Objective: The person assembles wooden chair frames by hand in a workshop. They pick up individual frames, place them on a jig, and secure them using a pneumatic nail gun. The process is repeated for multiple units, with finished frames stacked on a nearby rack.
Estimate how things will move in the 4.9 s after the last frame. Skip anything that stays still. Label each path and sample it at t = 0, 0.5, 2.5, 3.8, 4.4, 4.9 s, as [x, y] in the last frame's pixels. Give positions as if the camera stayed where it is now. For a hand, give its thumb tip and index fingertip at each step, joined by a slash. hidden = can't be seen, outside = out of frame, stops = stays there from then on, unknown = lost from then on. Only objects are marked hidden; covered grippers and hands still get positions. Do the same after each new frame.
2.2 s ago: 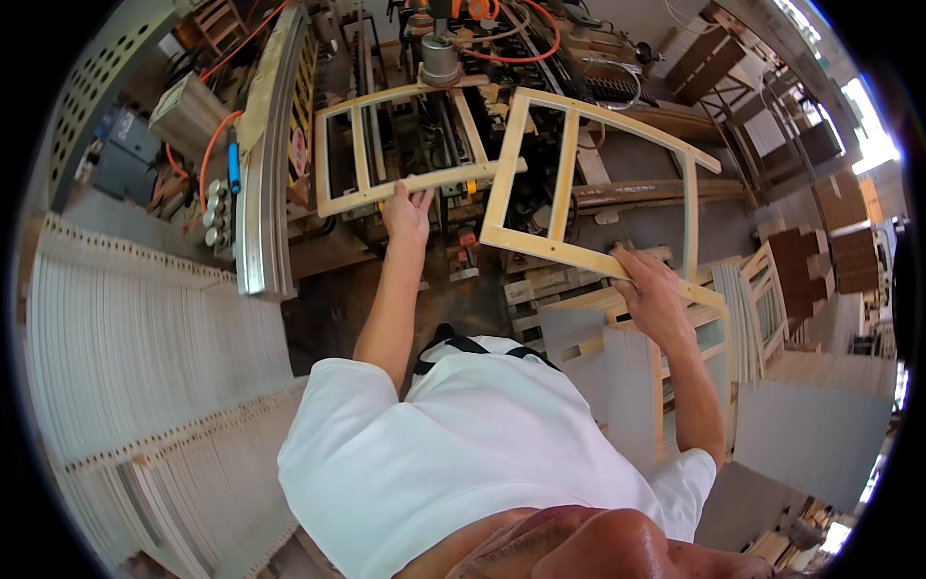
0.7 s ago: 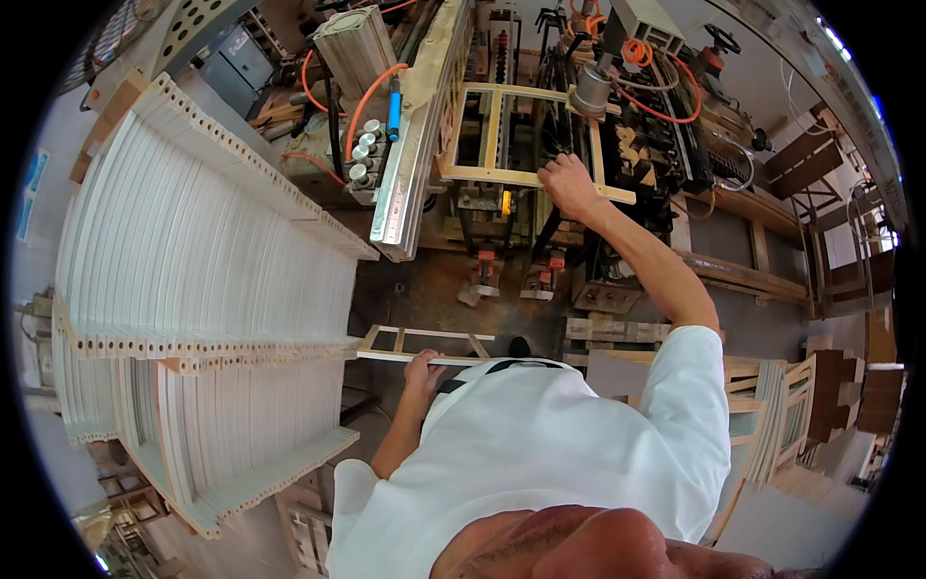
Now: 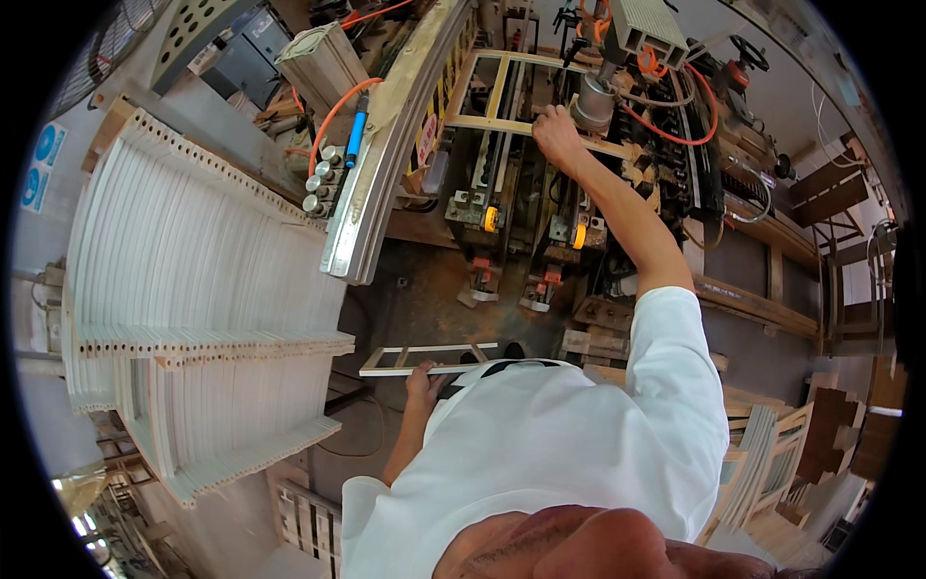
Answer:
wooden chair side frame: [428, 359] [445, 361] [149, 428] hidden hidden hidden
wooden chair side frame: [528, 96] [518, 87] [508, 83] [533, 90] stops
left hand: [429, 363]/[431, 361] [442, 363]/[445, 362] [141, 501]/[139, 486] [408, 407]/[413, 405] [443, 294]/[455, 288] [535, 134]/[537, 145]
right hand: [546, 136]/[547, 134] [547, 122]/[547, 122] [457, 152]/[461, 145] [588, 342]/[593, 322] [678, 487]/[698, 475] [619, 538]/[634, 535]

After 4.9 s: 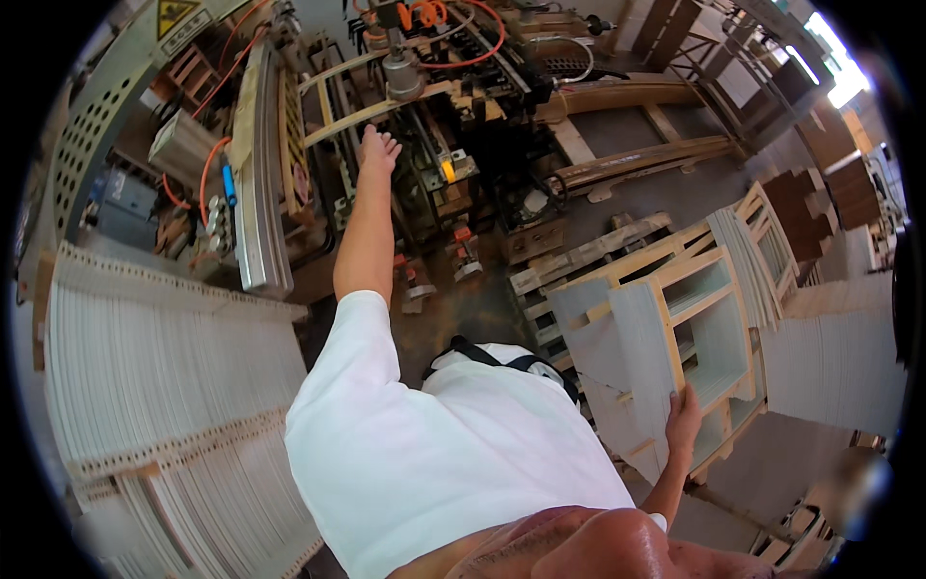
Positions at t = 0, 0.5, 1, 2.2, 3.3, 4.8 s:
wooden chair side frame: [359, 93] [356, 96] [366, 118] [400, 277] [401, 379] [381, 366]
wooden chair side frame: [702, 330] [710, 291] [613, 160] [366, 146] [348, 99] [344, 99]
left hand: [371, 125]/[379, 134] [367, 111]/[376, 118] [380, 140]/[384, 140] [418, 337]/[421, 328] [415, 388]/[414, 385] [425, 372]/[416, 370]
right hand: [676, 394]/[687, 384] [709, 370]/[721, 355] [660, 263]/[664, 236] [422, 178]/[412, 166] [380, 122]/[381, 120] [374, 110]/[374, 110]

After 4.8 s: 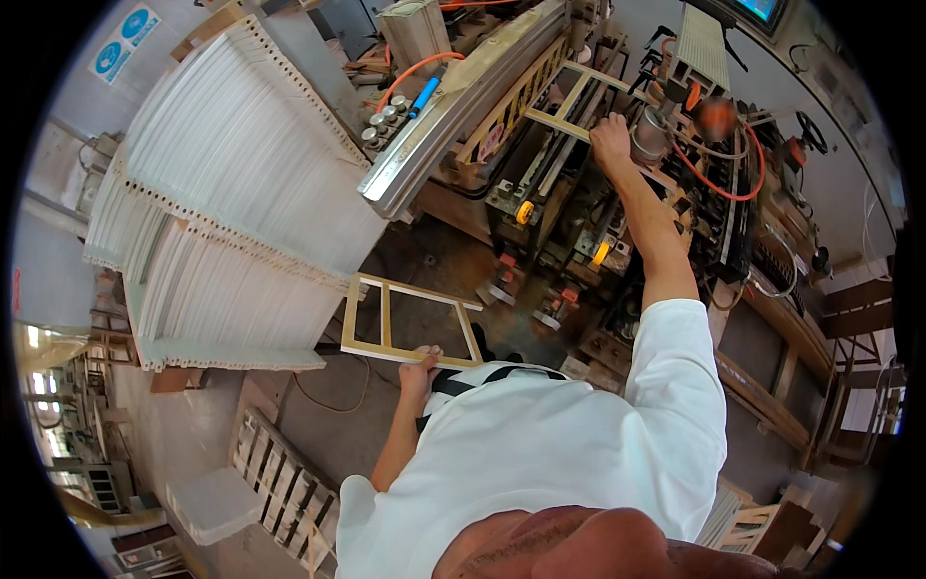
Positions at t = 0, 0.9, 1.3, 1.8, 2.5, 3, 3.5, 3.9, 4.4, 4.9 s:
wooden chair side frame: [409, 320] [151, 316] [176, 226] hidden hidden hidden hidden hidden hidden hidden
wooden chair side frame: [590, 110] [603, 113] [603, 113] [603, 113] [603, 113] [603, 113] [603, 113] [601, 114] [589, 148] [534, 259]
wooden chair side frame: hidden hidden hidden hidden [609, 557] [669, 524] [691, 418] [693, 381] [692, 393] [631, 274]
left hand: [434, 355]/[430, 346] [112, 395]/[113, 376] [125, 280]/[134, 281] [238, 358]/[230, 355] [491, 268]/[494, 271] [581, 160]/[583, 167] [588, 135]/[593, 143] [585, 122]/[597, 135] [566, 170]/[577, 171] [508, 303]/[517, 302]
right hand: [603, 142]/[604, 141] [494, 162]/[496, 151] [465, 290]/[467, 286] [550, 384]/[558, 375] [543, 554]/[554, 560] [606, 560]/[626, 557] [617, 483]/[643, 476] [626, 456]/[653, 447] [634, 475]/[659, 462] [623, 353]/[633, 328]

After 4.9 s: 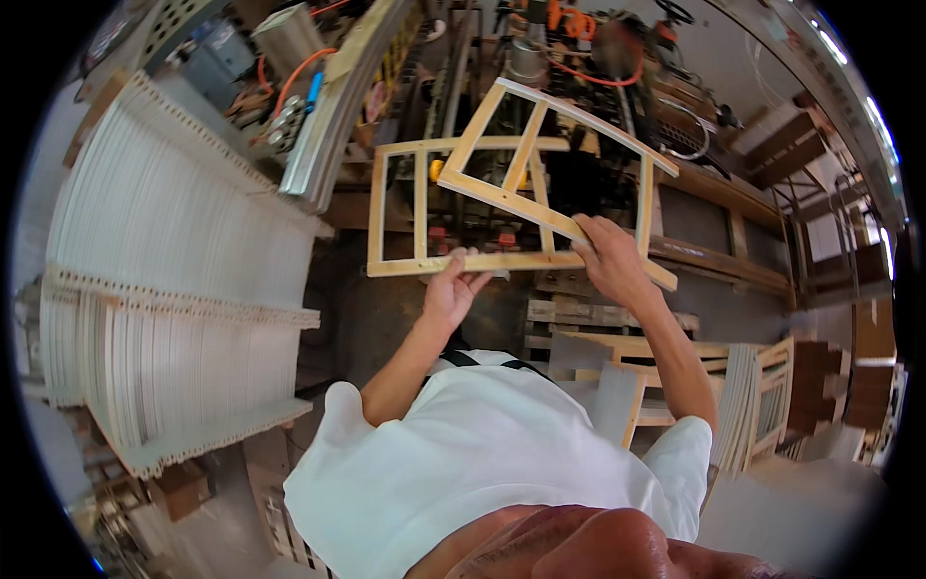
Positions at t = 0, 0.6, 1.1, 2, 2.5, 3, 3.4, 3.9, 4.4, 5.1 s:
wooden chair side frame: [463, 206] [409, 297] [381, 311] [393, 307] [376, 294] [293, 323] [145, 437] [111, 339] hidden hidden
wooden chair side frame: [557, 171] [463, 126] [469, 73] [459, 62] [463, 60] [461, 62] [475, 65] stops
left hand: [456, 257]/[463, 253] [394, 313]/[398, 313] [383, 321]/[385, 320] [406, 317]/[408, 314] [404, 318]/[402, 314] [342, 387]/[334, 372] [159, 529]/[149, 506] [87, 414]/[95, 404] [235, 426]/[227, 430] [421, 227]/[427, 230]
right hand: [582, 246]/[580, 220] [484, 178]/[478, 165] [488, 106]/[487, 100] [484, 88]/[483, 83] [486, 87]/[486, 84] [478, 80]/[482, 76] [371, 158]/[372, 147] [412, 270]/[412, 263] [534, 315]/[537, 306] [602, 476]/[620, 474]

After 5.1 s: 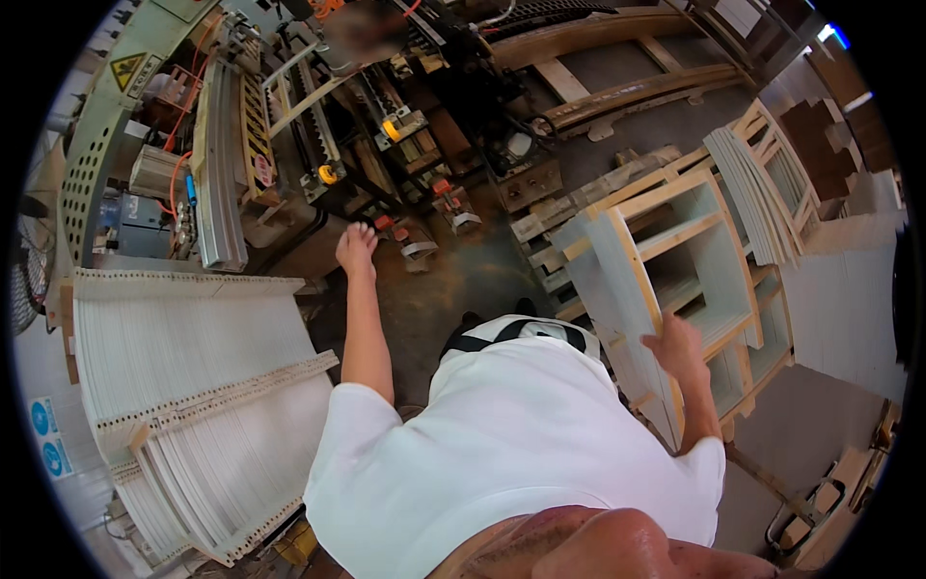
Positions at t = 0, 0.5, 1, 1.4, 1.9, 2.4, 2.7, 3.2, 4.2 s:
wooden chair side frame: [311, 84] [311, 84] [311, 84] [309, 80] [321, 100] [317, 100] [330, 124] [367, 214] [386, 320]
wooden chair side frame: [686, 268] [692, 230] [584, 133] [535, 111] [521, 96] [512, 89] [502, 79] [315, 137] [290, 98]
left hand: [353, 226]/[361, 225] [316, 106]/[329, 111] [319, 98]/[331, 102] [313, 96]/[328, 95] [327, 121]/[336, 116] [316, 125]/[325, 119] [337, 157]/[344, 149] [383, 255]/[388, 251] [391, 324]/[394, 323]
right hand: [649, 337]/[667, 325] [682, 303]/[696, 289] [604, 245]/[615, 218] [569, 208]/[578, 181] [575, 184]/[578, 157] [586, 165]/[582, 139] [584, 145]/[575, 120] [413, 160]/[396, 146] [345, 106]/[345, 103]

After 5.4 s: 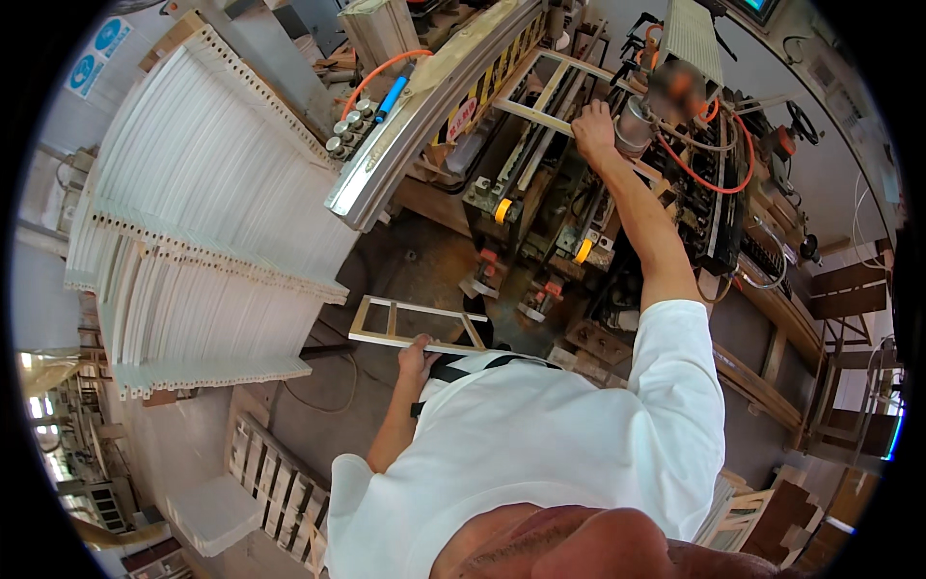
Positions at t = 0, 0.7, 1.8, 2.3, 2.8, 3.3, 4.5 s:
wooden chair side frame: [415, 324] [375, 309] [158, 220] [130, 247] hidden hidden hidden
wooden chair side frame: hidden hidden hidden hidden [589, 558] [604, 537] [656, 429]
left hand: [427, 337]/[429, 335] [398, 363]/[397, 358] [100, 292]/[111, 282] [142, 340]/[140, 334] [407, 344]/[406, 352] [525, 175]/[535, 183] [563, 118]/[572, 124]
right hand: [586, 134]/[586, 129] [585, 127]/[587, 126] [464, 298]/[468, 290] [519, 365]/[524, 357] [593, 503]/[616, 496] [541, 542]/[550, 545] [601, 485]/[623, 477]

